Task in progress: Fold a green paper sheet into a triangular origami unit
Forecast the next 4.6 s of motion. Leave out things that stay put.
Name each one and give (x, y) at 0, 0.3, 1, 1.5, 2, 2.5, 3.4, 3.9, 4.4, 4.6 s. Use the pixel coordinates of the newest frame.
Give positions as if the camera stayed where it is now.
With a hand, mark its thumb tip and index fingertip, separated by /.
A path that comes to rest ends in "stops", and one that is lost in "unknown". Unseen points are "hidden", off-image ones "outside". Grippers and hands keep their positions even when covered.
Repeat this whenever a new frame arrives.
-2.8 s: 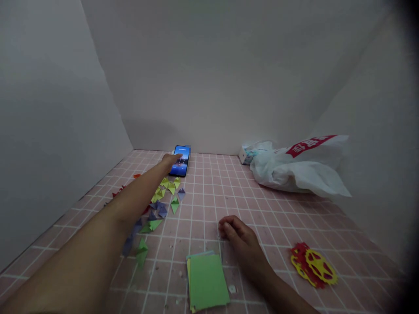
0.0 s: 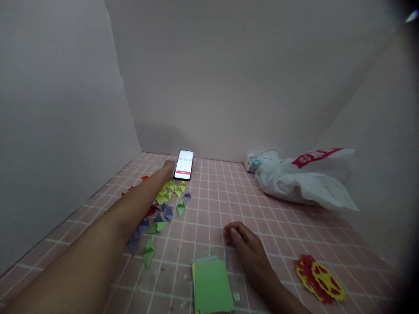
green paper sheet: (213, 285) (213, 285) (213, 285) (212, 285) (211, 288) (209, 287) (214, 258) (211, 262) stops
left hand: (183, 160)/(183, 162) (187, 155)/(187, 155) outside/(224, 273) outside/(218, 280) outside/(218, 283) (214, 310)/(216, 286) (204, 273)/(209, 245) (199, 275)/(211, 270) (203, 274)/(202, 283) (202, 271)/(197, 284)
right hand: (230, 228)/(225, 233) (231, 228)/(226, 234) (224, 279)/(222, 257) (229, 312)/(203, 258) outside/(205, 263) outside/(208, 280) (234, 271)/(221, 261) (231, 284)/(219, 275) (226, 278)/(230, 291) (226, 278)/(234, 290)

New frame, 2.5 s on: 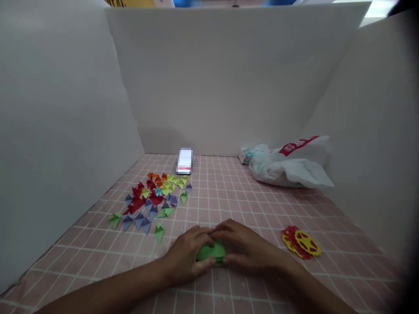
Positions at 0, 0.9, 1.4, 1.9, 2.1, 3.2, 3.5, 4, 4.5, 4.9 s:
green paper sheet: (211, 250) (213, 227) (210, 229) (211, 229) (210, 232) (212, 237) stops
left hand: (215, 263)/(216, 249) (205, 236)/(208, 216) (202, 237)/(210, 230) (204, 235)/(204, 241) (204, 234)/(200, 244) (202, 235)/(196, 241) (201, 235)/(196, 239) (202, 235)/(199, 221) stops
right hand: (221, 266)/(209, 243) (228, 231)/(218, 226) (225, 240)/(215, 231) (222, 236)/(225, 244) (221, 237)/(228, 245) (220, 239)/(223, 231) (220, 240)/(220, 234) (220, 239)/(223, 241) stops

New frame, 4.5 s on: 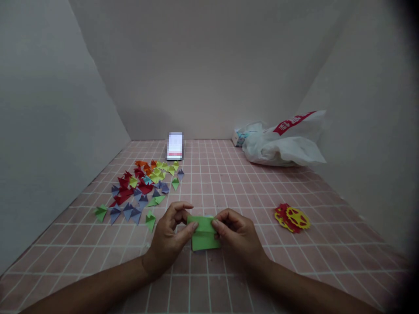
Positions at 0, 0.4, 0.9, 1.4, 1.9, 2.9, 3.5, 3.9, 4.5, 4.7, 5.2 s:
green paper sheet: (202, 224) (203, 224) (202, 227) (202, 231) (203, 229) (202, 235) (202, 228) (203, 229) (201, 236) (200, 230) (202, 227)
left hand: (194, 222)/(191, 207) (194, 221)/(192, 209) (199, 225)/(199, 223) (200, 227)/(199, 229) (200, 225)/(197, 228) (200, 233)/(201, 239) (199, 224)/(194, 235) (201, 225)/(192, 232) (201, 225)/(196, 234) (197, 218)/(191, 228) (199, 221)/(194, 225)
right hand: (213, 222)/(216, 228) (213, 221)/(217, 227) (211, 224)/(215, 231) (207, 230)/(208, 230) (209, 226)/(214, 232) (208, 230)/(210, 240) (206, 226)/(208, 227) (205, 226)/(212, 231) (202, 231)/(209, 241) (206, 226)/(211, 232) (207, 226)/(214, 231)

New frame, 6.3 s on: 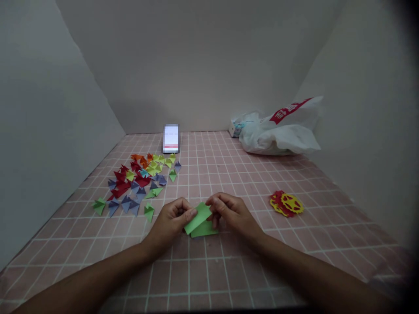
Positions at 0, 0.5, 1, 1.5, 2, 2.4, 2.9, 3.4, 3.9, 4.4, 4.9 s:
left hand: (198, 210)/(190, 217) (200, 213)/(195, 214) (199, 210)/(194, 216) (197, 212)/(193, 210) (194, 211)/(192, 210) (199, 208)/(195, 218) (199, 210)/(195, 218) (199, 210)/(196, 220) (200, 211)/(198, 219) (200, 213)/(197, 224) (200, 215)/(196, 225)
right hand: (211, 200)/(207, 207) (205, 213)/(204, 209) (205, 211)/(206, 210) (206, 214)/(202, 210) (207, 214)/(204, 215) (206, 217)/(202, 211) (209, 206)/(207, 211) (204, 213)/(204, 220) (203, 213)/(206, 222) (201, 217)/(205, 226) (202, 215)/(207, 227)

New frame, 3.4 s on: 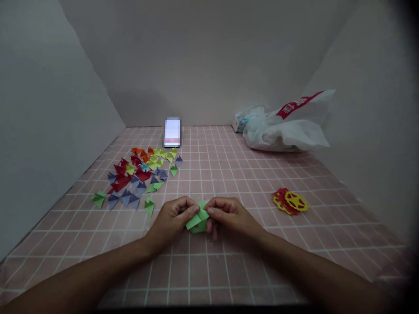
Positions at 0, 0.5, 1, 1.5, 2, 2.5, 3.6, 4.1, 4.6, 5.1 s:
left hand: (200, 206)/(198, 216) (201, 207)/(199, 215) (202, 209)/(199, 220) (202, 211)/(197, 221) (201, 209)/(198, 218) (201, 212)/(197, 222) (202, 214)/(198, 219) (200, 213)/(198, 212) (197, 213)/(196, 212) (196, 207)/(197, 202)
right hand: (206, 209)/(206, 217) (205, 209)/(208, 218) (202, 213)/(207, 222) (203, 211)/(208, 223) (206, 208)/(210, 221) (203, 214)/(209, 225) (206, 214)/(206, 213) (207, 216)/(205, 215) (209, 217)/(206, 219) (211, 219)/(205, 222)

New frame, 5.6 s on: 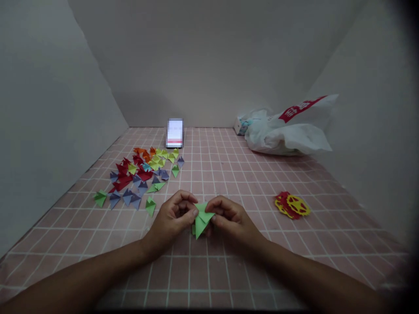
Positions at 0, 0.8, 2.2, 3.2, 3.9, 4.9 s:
left hand: (199, 210)/(195, 204) (206, 214)/(202, 215) (205, 214)/(199, 221) (204, 212)/(201, 220) (203, 216)/(202, 218) (201, 213)/(196, 222)
right hand: (210, 218)/(208, 213) (209, 216)/(209, 214) (208, 212)/(209, 217) (208, 209)/(211, 217) (207, 211)/(210, 220) (205, 214)/(208, 223)

